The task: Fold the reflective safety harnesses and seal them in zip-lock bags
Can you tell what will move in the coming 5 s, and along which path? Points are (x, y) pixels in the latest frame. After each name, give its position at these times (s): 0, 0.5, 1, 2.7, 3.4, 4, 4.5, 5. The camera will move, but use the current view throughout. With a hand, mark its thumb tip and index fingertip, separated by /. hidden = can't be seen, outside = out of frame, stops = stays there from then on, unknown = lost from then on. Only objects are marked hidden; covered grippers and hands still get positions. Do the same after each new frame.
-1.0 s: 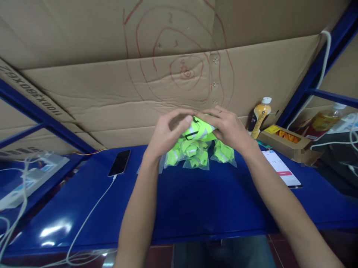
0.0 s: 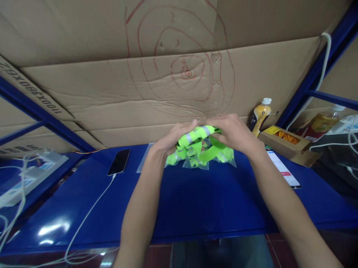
neon green reflective safety harness: (200, 139) (202, 125) (207, 126) (205, 136) (208, 154) (208, 157) (208, 153) (207, 154)
clear zip-lock bag: (146, 159) (146, 159) (146, 159) (146, 159) (146, 159) (146, 159) (156, 155) (147, 162)
left hand: (201, 123)/(202, 135) (210, 135)/(202, 123) (211, 121)/(207, 119) unknown
right hand: (209, 133)/(203, 132) (198, 132)/(198, 112) (209, 108)/(202, 109) (208, 112)/(208, 125) (210, 140)/(211, 132) (199, 156)/(201, 143) (205, 150)/(208, 140) (205, 150)/(208, 140)

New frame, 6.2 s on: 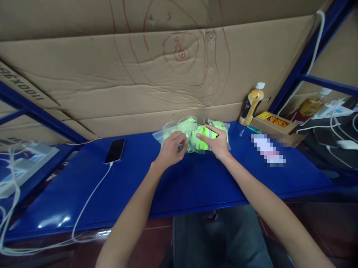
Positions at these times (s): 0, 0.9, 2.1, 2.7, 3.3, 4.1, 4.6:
neon green reflective safety harness: (204, 138) (199, 142) (196, 150) (195, 146) (195, 148) stops
clear zip-lock bag: (169, 137) (169, 146) (169, 155) (167, 148) (169, 149) (177, 149) (173, 152)
left hand: (186, 142)/(186, 147) (193, 151)/(188, 137) (198, 160)/(196, 138) (195, 149)/(191, 137) (196, 150)/(192, 139) (196, 151)/(194, 137) (202, 153)/(195, 132)
right hand: (196, 135)/(201, 127) (190, 142)/(196, 132) (193, 153)/(185, 145) (193, 150)/(189, 141) (192, 153)/(195, 150) (194, 147)/(195, 146) (191, 151)/(190, 147)

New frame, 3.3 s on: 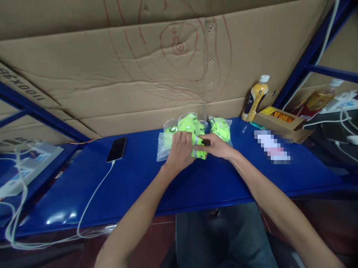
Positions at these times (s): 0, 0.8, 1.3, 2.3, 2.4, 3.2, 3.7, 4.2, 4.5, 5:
neon green reflective safety harness: (196, 146) (196, 146) (194, 146) (173, 156) (198, 154) (207, 186) (211, 185) (206, 180) (205, 180) (207, 183)
clear zip-lock bag: (169, 147) (177, 147) (173, 150) (177, 155) (194, 153) (207, 182) (210, 180) (206, 176) (205, 175) (207, 179)
left hand: (197, 148)/(193, 136) (197, 148)/(195, 134) (204, 151)/(195, 129) (201, 150)/(194, 144) (209, 159)/(198, 142) (194, 161)/(199, 161) (192, 158)/(197, 160) (184, 156)/(192, 157) (182, 158)/(191, 159) (194, 159)/(195, 155)
right hand: (193, 151)/(195, 148) (194, 145)/(195, 144) (192, 149)/(190, 145) (198, 161)/(194, 161) (203, 159)/(201, 163) (219, 164)/(217, 157) (223, 159)/(221, 157) (222, 157)/(217, 155) (218, 155)/(214, 153) (213, 159)/(213, 158)

